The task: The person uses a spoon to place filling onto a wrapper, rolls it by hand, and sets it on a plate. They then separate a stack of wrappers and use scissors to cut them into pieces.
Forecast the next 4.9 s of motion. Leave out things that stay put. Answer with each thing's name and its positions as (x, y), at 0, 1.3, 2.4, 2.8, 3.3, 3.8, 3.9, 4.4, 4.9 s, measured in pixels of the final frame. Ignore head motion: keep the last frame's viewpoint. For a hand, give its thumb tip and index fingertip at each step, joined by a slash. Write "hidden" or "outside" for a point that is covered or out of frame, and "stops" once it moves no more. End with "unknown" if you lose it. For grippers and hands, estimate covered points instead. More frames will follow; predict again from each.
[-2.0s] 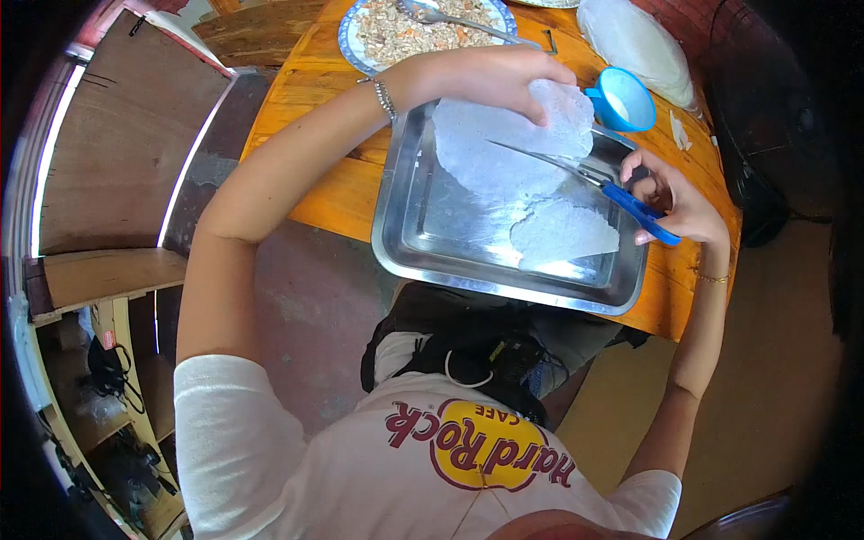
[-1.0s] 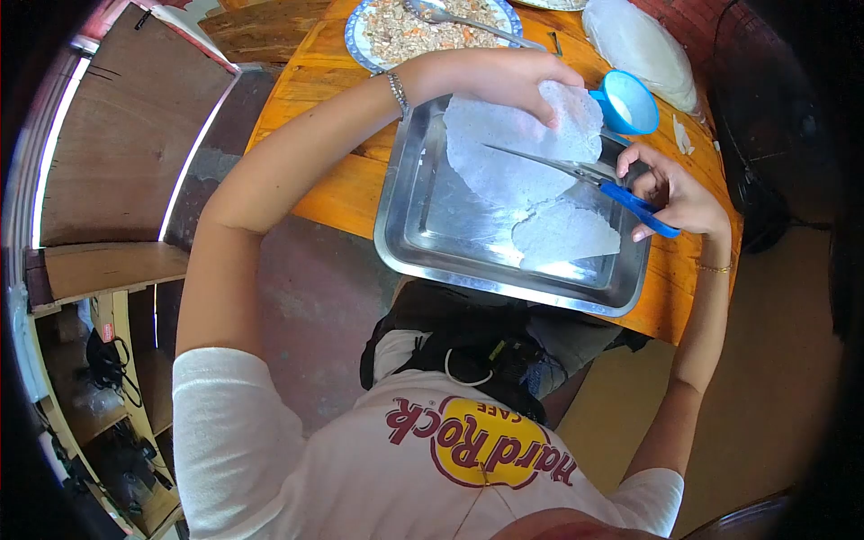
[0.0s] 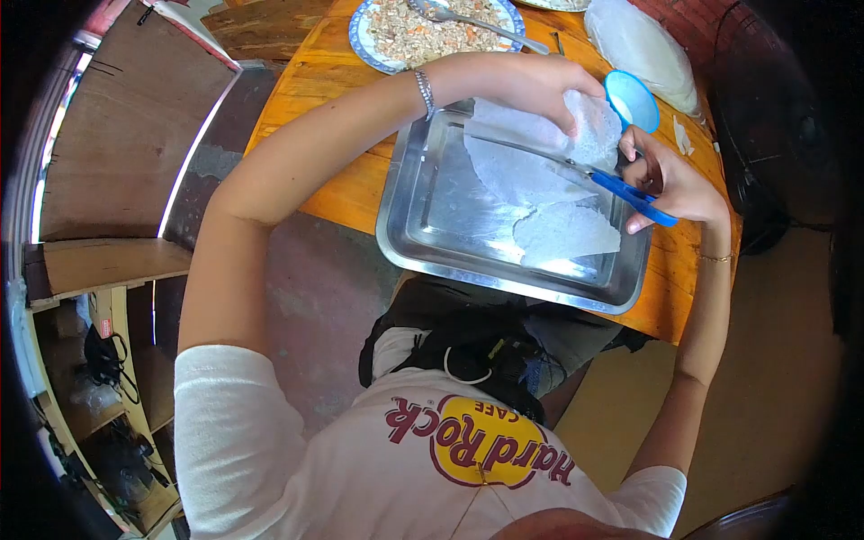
blue-handled scissors: (597, 177) (575, 166) (715, 172) (690, 90) (681, 81) (671, 73) stops
large white spring roll wrapper: (547, 131) (541, 122) (457, 8) (508, 149) (486, 141) (537, 139) (555, 131) (551, 133) (531, 143)
left hand: (574, 139)/(597, 112) (574, 123)/(586, 95) outside (510, 137)/(522, 114) (471, 125)/(496, 92) (532, 122)/(550, 49) (545, 126)/(544, 47) (545, 149)/(544, 122) (490, 113)/(511, 104)
right hand: (625, 230)/(630, 164) (604, 219)/(619, 164) (710, 216)/(729, 185) (685, 100)/(703, 93) (665, 112)/(679, 97) (580, 155)/(596, 108) (597, 141)/(618, 96) (598, 189)/(613, 155) (594, 132)/(603, 117)

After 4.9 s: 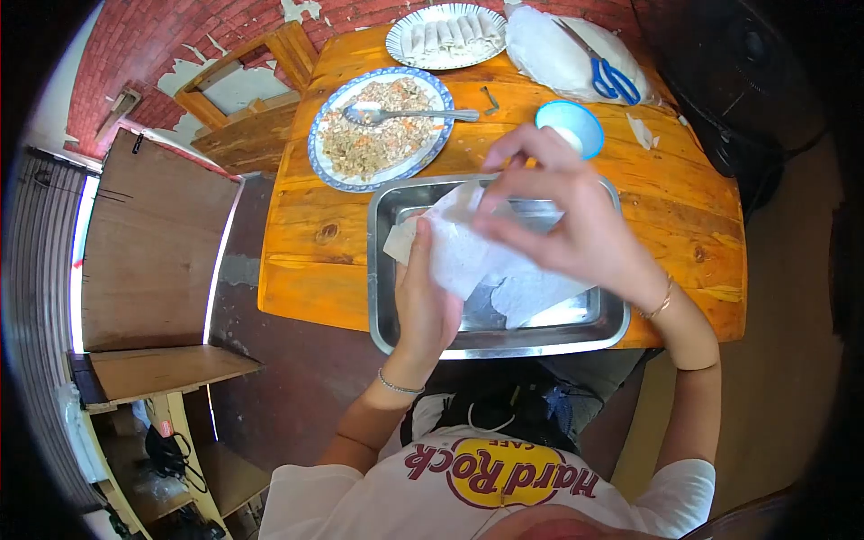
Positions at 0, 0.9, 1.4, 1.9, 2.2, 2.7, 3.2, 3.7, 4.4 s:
blue-handled scissors: (599, 65) (599, 65) (602, 69) hidden hidden hidden (613, 73) (619, 47) (560, 150)
large white spring roll wrapper: (452, 240) (410, 246) (419, 243) (436, 263) (459, 280) (459, 289) (487, 276) (469, 272) (499, 282)
left hand: (416, 223)/(438, 201) (409, 253)/(364, 218) (417, 242)/(349, 209) (413, 260)/(411, 225) (452, 281)/(415, 209) (454, 289)/(473, 254) (477, 278)/(507, 245) (459, 271)/(484, 218) (493, 278)/(522, 162)
right hand: (496, 214)/(501, 195) (470, 224)/(478, 216) (622, 81)/(624, 68) (622, 149)/(632, 118) (621, 192)/(630, 155) (640, 204)/(647, 161) (617, 86)/(612, 60) (616, 30)/(595, 37) (522, 245)/(550, 115)

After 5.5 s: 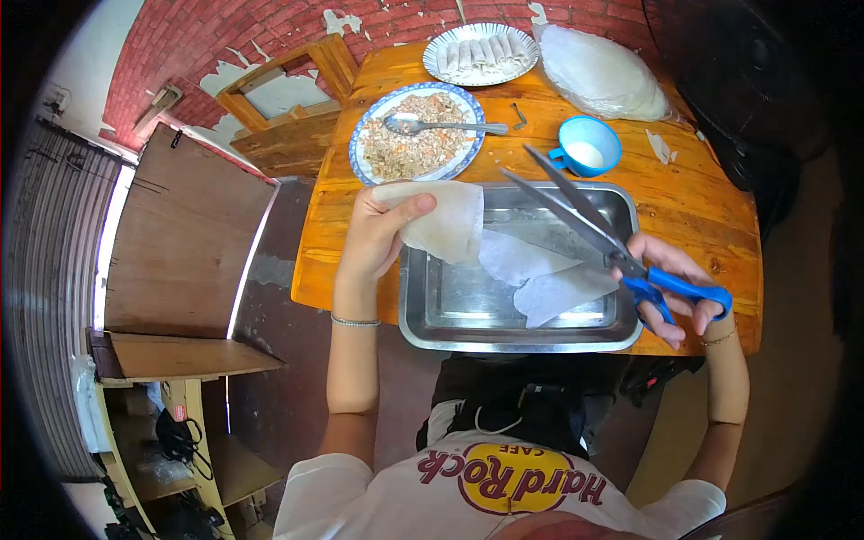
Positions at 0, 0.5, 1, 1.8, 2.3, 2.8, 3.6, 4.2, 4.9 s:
blue-handled scissors: (630, 267) (615, 282) (601, 289) (674, 169) (660, 134) (652, 147) stops
large white spring roll wrapper: (440, 220) (483, 251) (510, 278) (484, 264) (509, 275) (463, 230) (461, 228) (469, 222) (462, 227)
triangular white wrapper piece: (516, 258) (516, 258) (516, 258) (516, 258) (516, 258) (516, 258) (579, 236) (581, 221) (581, 221)
oblong white wrapper piece: (560, 293) (560, 293) (560, 293) (560, 293) (560, 293) (560, 293) (560, 293) (544, 288) (562, 204)
left hand: (426, 203)/(435, 189) (476, 237)/(481, 227) (506, 264)/(513, 247) (490, 253)/(493, 249) (508, 264)/(518, 240) (449, 217)/(458, 202) (448, 205)/(452, 197) (477, 250)/(466, 224) (438, 221)/(440, 212)
right hand: (705, 333)/(621, 267) (694, 335)/(622, 288) (696, 341)/(607, 289) (667, 215)/(676, 167) (666, 156)/(665, 120) (613, 191)/(620, 172) (584, 244)/(590, 234) (570, 290)/(571, 259) (591, 217)/(594, 202)

